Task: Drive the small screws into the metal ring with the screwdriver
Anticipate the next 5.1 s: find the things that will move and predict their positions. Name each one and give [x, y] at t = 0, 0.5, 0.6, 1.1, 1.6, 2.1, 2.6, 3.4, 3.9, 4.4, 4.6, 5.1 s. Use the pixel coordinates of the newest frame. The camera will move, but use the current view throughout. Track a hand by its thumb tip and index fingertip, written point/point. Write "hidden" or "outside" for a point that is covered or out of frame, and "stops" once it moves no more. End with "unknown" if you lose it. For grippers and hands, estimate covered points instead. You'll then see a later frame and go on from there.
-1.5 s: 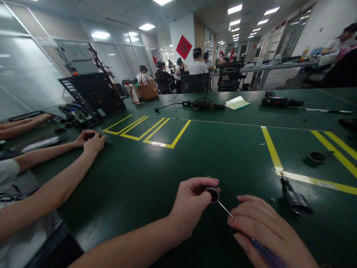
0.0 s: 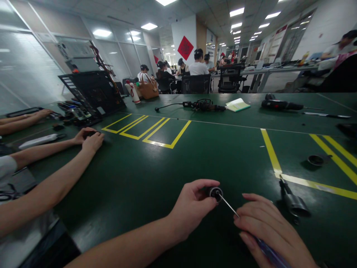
cylindrical metal ring: [216, 194] [215, 199] [215, 199] [214, 198] [213, 198] [204, 183] [207, 183] [209, 185] [212, 188] [209, 185] [213, 192] [214, 199]
purple-handled screwdriver: [254, 237] [252, 240] [252, 241] [247, 242] [246, 243] [249, 194] [253, 204] [246, 201] [246, 217] [252, 240] [248, 241] [246, 244]
left hand: [222, 202]/[221, 185] [221, 197]/[223, 190] [221, 197]/[223, 189] [218, 195]/[222, 187] [217, 197]/[221, 189] [208, 188]/[207, 174] [211, 188]/[208, 175] [211, 188]/[211, 175] [214, 192]/[214, 178] [212, 186]/[213, 177] [216, 194]/[217, 182] [216, 196]/[220, 191]
right hand: [245, 228]/[235, 229] [242, 228]/[233, 234] [242, 228]/[234, 235] [240, 229]/[231, 234] [238, 229]/[228, 233] [242, 189]/[237, 198] [238, 196]/[238, 211] [235, 196]/[231, 205] [232, 212]/[232, 223] [243, 237]/[229, 235] [240, 235]/[227, 232] [238, 236]/[226, 238]

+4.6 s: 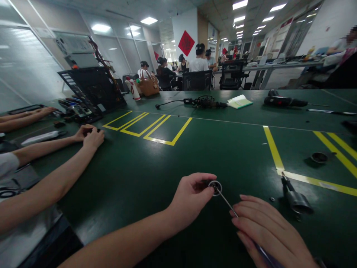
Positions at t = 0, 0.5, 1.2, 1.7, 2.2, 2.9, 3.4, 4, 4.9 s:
cylindrical metal ring: [215, 188] [215, 196] [204, 173] [198, 154] [211, 163] [208, 171] [216, 182] [215, 180] [214, 179]
purple-handled screwdriver: [251, 237] [248, 241] [240, 233] [247, 197] [240, 193] [270, 216] [254, 210] [256, 201] [251, 200]
left hand: [218, 190]/[219, 178] [217, 193]/[222, 188] [205, 177]/[207, 167] [199, 161]/[199, 151] [215, 172]/[213, 158] [223, 181]/[213, 176] [228, 186]/[220, 184] stops
right hand: [242, 231]/[229, 228] [240, 233]/[228, 235] [237, 233]/[226, 235] [236, 196]/[229, 194] [237, 199]/[227, 191] [256, 219]/[245, 213] [242, 206]/[239, 211] [248, 195]/[240, 200] [242, 193]/[237, 202]

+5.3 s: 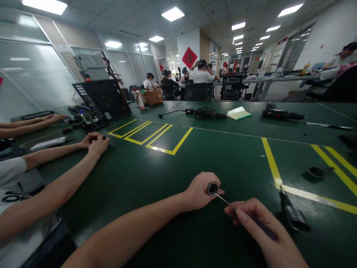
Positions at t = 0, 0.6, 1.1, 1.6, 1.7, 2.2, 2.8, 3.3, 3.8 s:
right hand: [238, 210]/[234, 220] [239, 208]/[236, 218] [239, 212]/[236, 221] [237, 213]/[233, 219] [239, 211]/[233, 218] [238, 214]/[233, 220] [238, 214]/[232, 221] [239, 211]/[232, 215] [242, 217]/[237, 225]

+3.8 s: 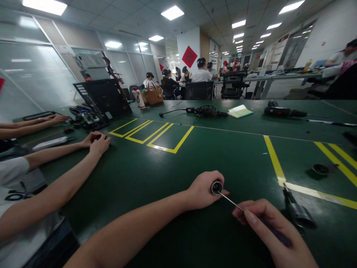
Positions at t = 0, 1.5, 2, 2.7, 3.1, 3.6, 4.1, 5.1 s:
cylindrical metal ring: [216, 188] [215, 189] [216, 190] [218, 192] [220, 194] [220, 194] [219, 193] [216, 191]
purple-handled screwdriver: [253, 217] [250, 206] [250, 208] [250, 217] [255, 215] [252, 217] [252, 221] [250, 219]
left hand: [230, 197]/[221, 189] [228, 197]/[221, 195] [226, 197]/[221, 195] [227, 199]/[223, 193] [228, 201]/[226, 195] [228, 201]/[225, 196] [221, 198]/[224, 196] [216, 193]/[221, 195]
right hand: [246, 214]/[240, 221] [245, 200]/[236, 205] [243, 200]/[236, 207] [241, 216]/[236, 217] [244, 210]/[239, 216] [243, 214]/[238, 219] stops

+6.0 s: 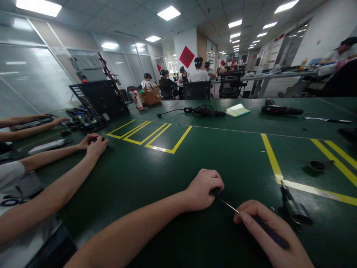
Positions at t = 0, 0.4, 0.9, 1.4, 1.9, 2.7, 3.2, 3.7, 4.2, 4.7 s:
cylindrical metal ring: [215, 191] [214, 191] [216, 193] [216, 194] [216, 194] [212, 183] [218, 197] [216, 193] [216, 197] [214, 190]
purple-handled screwdriver: [251, 222] [252, 221] [248, 218] [249, 217] [251, 218] [253, 215] [248, 217] [259, 224] [265, 219] [254, 217]
left hand: [215, 191]/[220, 195] [214, 191]/[219, 195] [215, 193]/[220, 196] [215, 193]/[220, 196] [216, 193]/[221, 197] [211, 186]/[216, 186] [217, 194]/[222, 197] [215, 193]/[221, 195] [221, 205]/[223, 203] [215, 196]/[219, 194]
right hand: [242, 212]/[238, 225] [244, 213]/[239, 225] [237, 213]/[232, 220] [238, 212]/[232, 217] [242, 211]/[237, 223] [242, 211]/[234, 213] [236, 213]/[230, 216] [246, 209]/[247, 231] [249, 202]/[251, 226] [245, 203]/[245, 224]

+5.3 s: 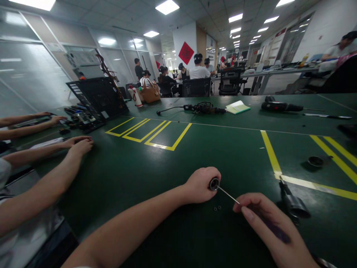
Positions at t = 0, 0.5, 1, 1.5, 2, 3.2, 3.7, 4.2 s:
cylindrical metal ring: [214, 184] [218, 193] [216, 190] stops
purple-handled screwdriver: [254, 214] [246, 214] [247, 208] [250, 199] [249, 202] [248, 201] [250, 202] [255, 205]
left hand: [215, 189]/[218, 184] [219, 195]/[221, 194] [218, 191]/[220, 192] stops
right hand: [243, 209]/[236, 212] [238, 212]/[234, 216] [236, 206]/[232, 210] [242, 191]/[236, 198] [241, 194]/[236, 203] [238, 197]/[235, 206] [242, 195]/[241, 206] [245, 195]/[246, 210]

